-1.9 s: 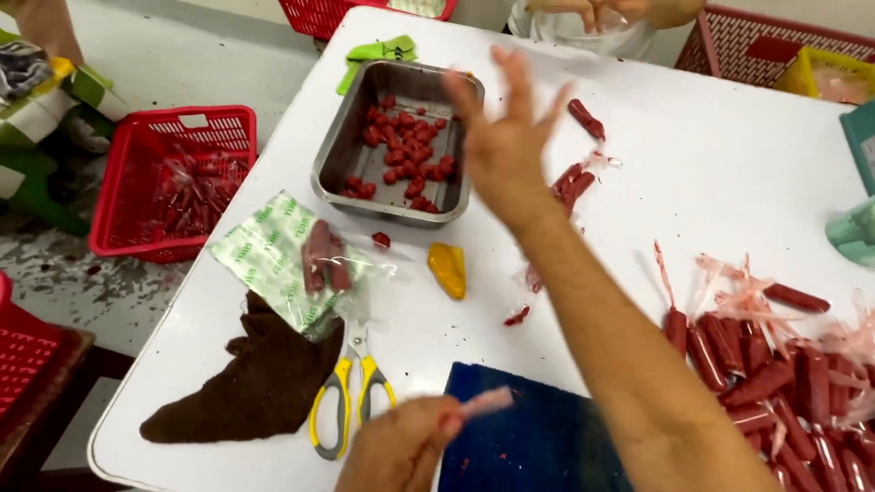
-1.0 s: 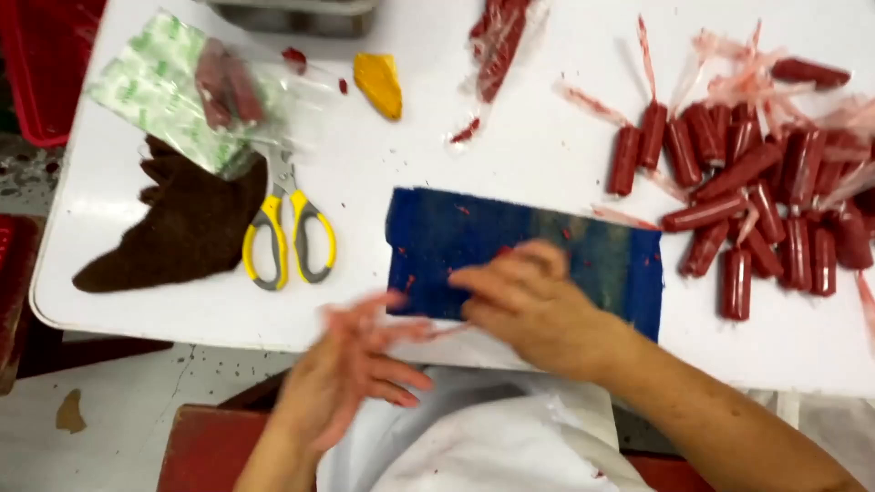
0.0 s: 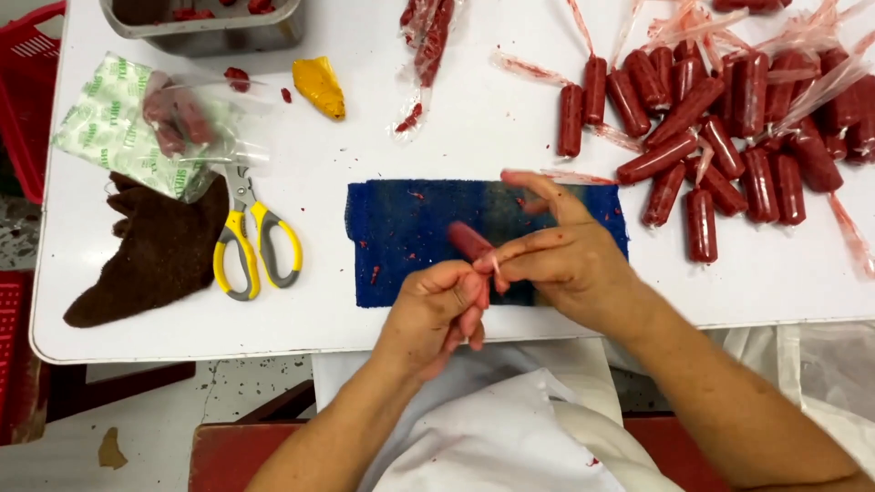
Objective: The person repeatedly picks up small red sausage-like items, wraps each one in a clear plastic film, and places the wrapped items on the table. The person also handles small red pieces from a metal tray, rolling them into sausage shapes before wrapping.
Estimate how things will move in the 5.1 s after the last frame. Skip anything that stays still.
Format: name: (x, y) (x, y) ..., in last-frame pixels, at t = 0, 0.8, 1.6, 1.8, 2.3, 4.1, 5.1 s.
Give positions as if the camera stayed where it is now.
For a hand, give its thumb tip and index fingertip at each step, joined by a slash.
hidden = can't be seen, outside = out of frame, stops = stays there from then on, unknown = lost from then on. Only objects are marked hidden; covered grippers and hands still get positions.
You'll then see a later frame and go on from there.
red sausage in clear film: (472, 245) (498, 246) (626, 73) (626, 87) stops
red sausage in clear film: (432, 48) (432, 48) outside (506, 118) (467, 217) (291, 225) (472, 252)
left hand: (480, 274)/(487, 299) (508, 239)/(510, 223) (415, 31)/(428, 30) (498, 116)/(511, 89) (493, 231)/(477, 208) (296, 218)/(318, 221) (444, 348)/(446, 360)
right hand: (505, 256)/(499, 285) (491, 259)/(520, 234) (594, 149)/(604, 80) (489, 149)/(503, 48) (629, 155)/(674, 80) outside (456, 321)/(455, 330)

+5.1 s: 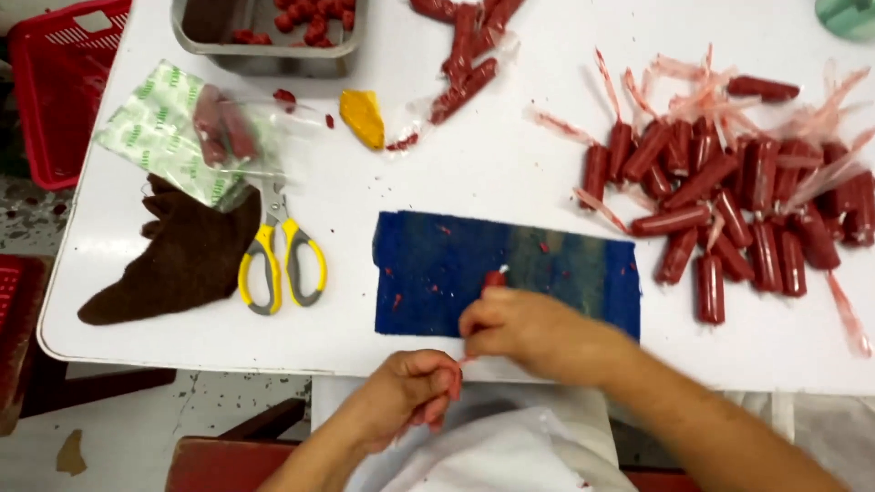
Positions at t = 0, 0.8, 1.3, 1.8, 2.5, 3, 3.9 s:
red sausage in clear film: (494, 287) (505, 296) (506, 279) (528, 307) (659, 169) stops
red sausage in clear film: (465, 89) (465, 89) (465, 89) (465, 89) (493, 96) (501, 304) (468, 314)
left hand: (457, 378)/(458, 390) (511, 288)/(501, 309) (522, 324)/(478, 276) (534, 206)/(541, 208) (489, 107)/(475, 91) (514, 318)/(500, 278) (473, 326)/(480, 306)
right hand: (476, 354)/(473, 362) (521, 301)/(514, 308) (502, 290)/(503, 276) (523, 268)/(512, 265) (483, 340)/(458, 263) (565, 223)/(546, 199) (484, 283)/(486, 289)

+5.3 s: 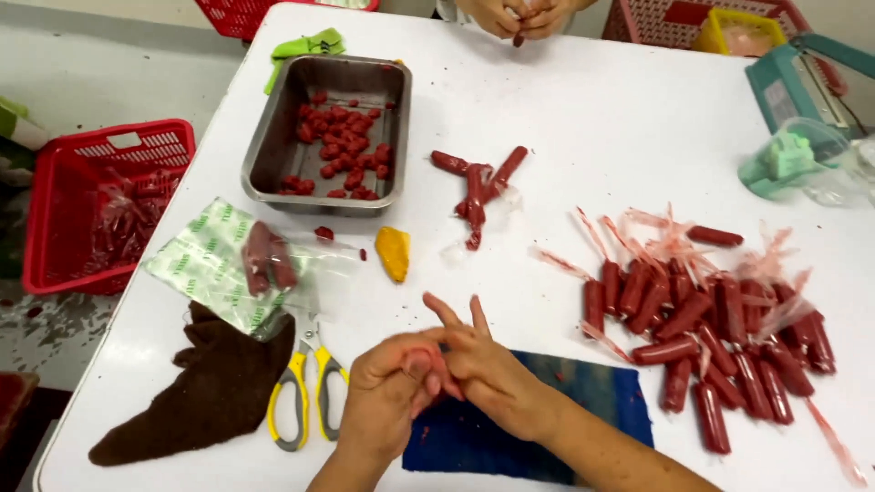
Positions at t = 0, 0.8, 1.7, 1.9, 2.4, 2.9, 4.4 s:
red sausage in clear film: (431, 366) outside (533, 375) (553, 422) (562, 427) (558, 422) (543, 247)
red sausage in clear film: (474, 202) (474, 202) (474, 202) (474, 202) (474, 202) (474, 202) (564, 421)
left hand: (426, 357)/(449, 365) outside (542, 398)/(549, 423) (564, 419)/(551, 434) (572, 464)/(537, 422) (561, 404)/(563, 411) (561, 436)/(553, 413)
right hand: (463, 374)/(448, 401) outside (559, 417)/(557, 416) (559, 430)/(555, 436) (559, 427)/(556, 419) (564, 424)/(535, 421) (633, 376)/(620, 312)

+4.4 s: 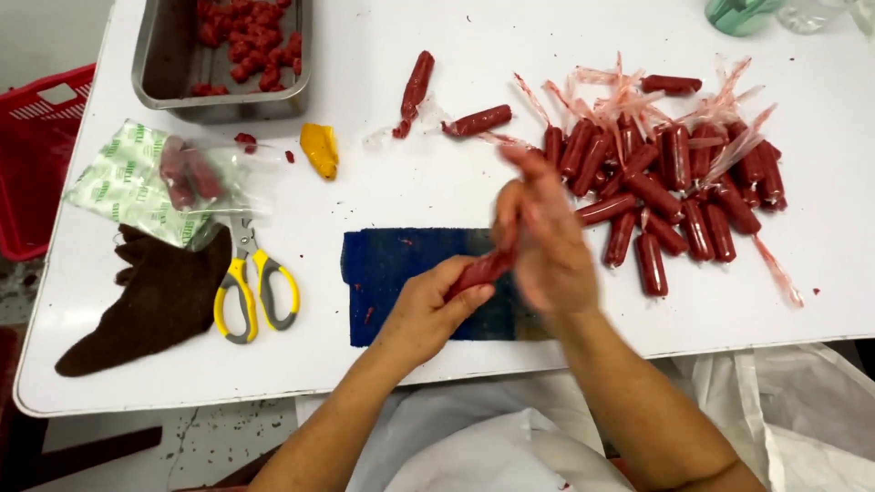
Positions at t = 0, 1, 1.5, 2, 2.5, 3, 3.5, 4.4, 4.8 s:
red sausage in clear film: (480, 271) (380, 305) (315, 285) (258, 242) (381, 267) (452, 316) (461, 413) (470, 305) (464, 302)
left hand: (490, 292)/(486, 275) (402, 314)/(408, 249) (358, 286)/(335, 211) (289, 223)/(275, 220) (368, 259)/(381, 269) (428, 380)/(447, 392) (453, 369)/(469, 375) (471, 299)/(460, 316) (484, 317)/(455, 306)
right hand: (530, 208)/(520, 150) (384, 289)/(387, 294) (307, 252)/(308, 242) (253, 130)/(203, 134) (405, 259)/(415, 284) (422, 383)/(421, 374) (487, 381)/(490, 381) (476, 305)/(470, 316) (474, 313)/(453, 307)

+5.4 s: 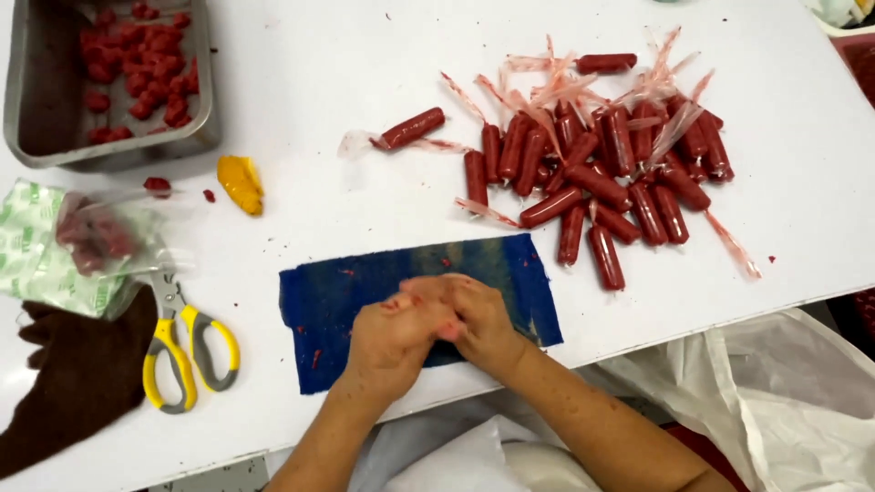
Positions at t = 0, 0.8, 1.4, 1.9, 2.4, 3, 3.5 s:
red sausage in clear film: (412, 128) (445, 151) (425, 276) (410, 321) (444, 412) (385, 274) (417, 343)
red sausage in clear film: (444, 323) (540, 184) stops
left hand: (441, 317)/(451, 325) (427, 143)/(424, 133) (421, 208)/(420, 242) (397, 367)/(433, 373) (456, 395)/(419, 414) (410, 301)/(424, 318) (453, 383)/(411, 338)
right hand: (422, 327)/(427, 320) (418, 174)/(415, 139) (418, 278)/(408, 281) (378, 417)/(387, 407) unknown

